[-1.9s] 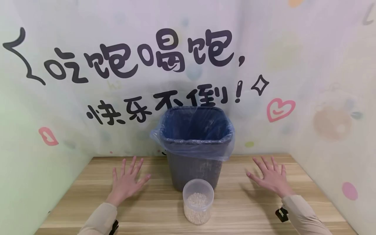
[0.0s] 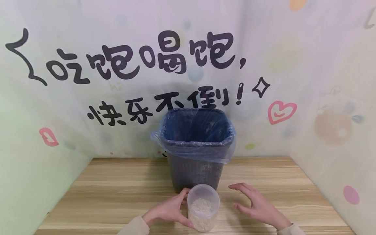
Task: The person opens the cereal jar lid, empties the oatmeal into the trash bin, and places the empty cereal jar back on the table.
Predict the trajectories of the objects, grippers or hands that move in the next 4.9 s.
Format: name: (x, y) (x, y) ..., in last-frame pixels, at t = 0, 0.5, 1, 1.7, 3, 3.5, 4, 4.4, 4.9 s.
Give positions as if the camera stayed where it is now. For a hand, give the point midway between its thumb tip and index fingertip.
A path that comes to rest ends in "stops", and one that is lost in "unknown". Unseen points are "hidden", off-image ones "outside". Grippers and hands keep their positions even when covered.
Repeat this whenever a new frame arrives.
clear plastic cereal jar: (203, 211) (206, 211) (206, 212) (201, 208) (195, 211) (197, 208) (196, 211) (196, 214) (195, 216)
left hand: (194, 208) (200, 206) (201, 206) (198, 203) (197, 203) (199, 200) (201, 203) (201, 207) (200, 210)
right hand: (230, 195) (231, 197) (232, 196) (229, 192) (194, 199) (193, 193) (193, 194) (192, 200) (192, 208)

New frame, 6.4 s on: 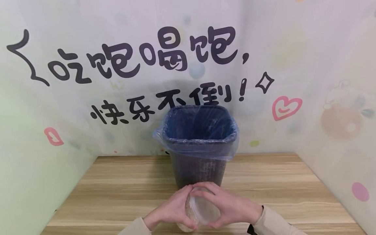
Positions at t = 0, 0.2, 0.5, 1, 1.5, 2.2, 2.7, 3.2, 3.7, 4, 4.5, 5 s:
clear plastic cereal jar: (193, 211) (193, 212) (194, 211) (193, 209) (191, 211) (184, 213) (173, 200) (164, 196) (159, 192) (159, 192) (158, 193) (155, 191)
round translucent jar lid: (205, 206) (206, 207) (207, 207) (207, 203) (206, 206) (212, 206) (228, 202) (240, 198) (240, 194) stops
left hand: (199, 206) (199, 207) (201, 208) (199, 206) (200, 208) (191, 208) (173, 196) (164, 191) (158, 188) (158, 188) (158, 188) (155, 186)
right hand: (199, 210) (200, 212) (200, 211) (197, 203) (197, 211) (204, 216) (220, 208) (232, 199) (233, 196) (231, 196) (231, 187) (236, 154)

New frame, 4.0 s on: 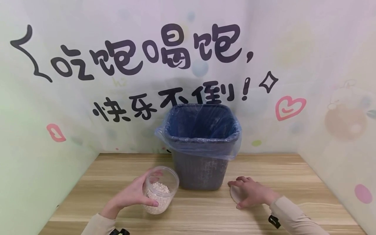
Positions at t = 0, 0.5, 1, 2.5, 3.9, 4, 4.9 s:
clear plastic cereal jar: (160, 190) (159, 191) (157, 189) (153, 189) (135, 146) (133, 139) (156, 102)
left hand: (159, 186) (159, 186) (156, 185) (152, 183) (136, 141) (134, 135) (158, 99)
right hand: (233, 195) (233, 186) (238, 154) (232, 123) stops

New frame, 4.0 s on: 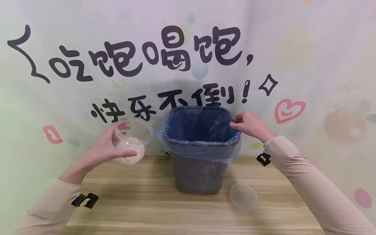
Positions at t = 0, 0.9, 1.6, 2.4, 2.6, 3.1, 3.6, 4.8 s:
clear plastic cereal jar: (132, 142) (156, 103) (168, 106) (170, 108) (171, 108) (172, 109) (174, 110) (176, 111)
left hand: (133, 137) (158, 101) (169, 104) (177, 106) (177, 106) (179, 108) (181, 109) (182, 111)

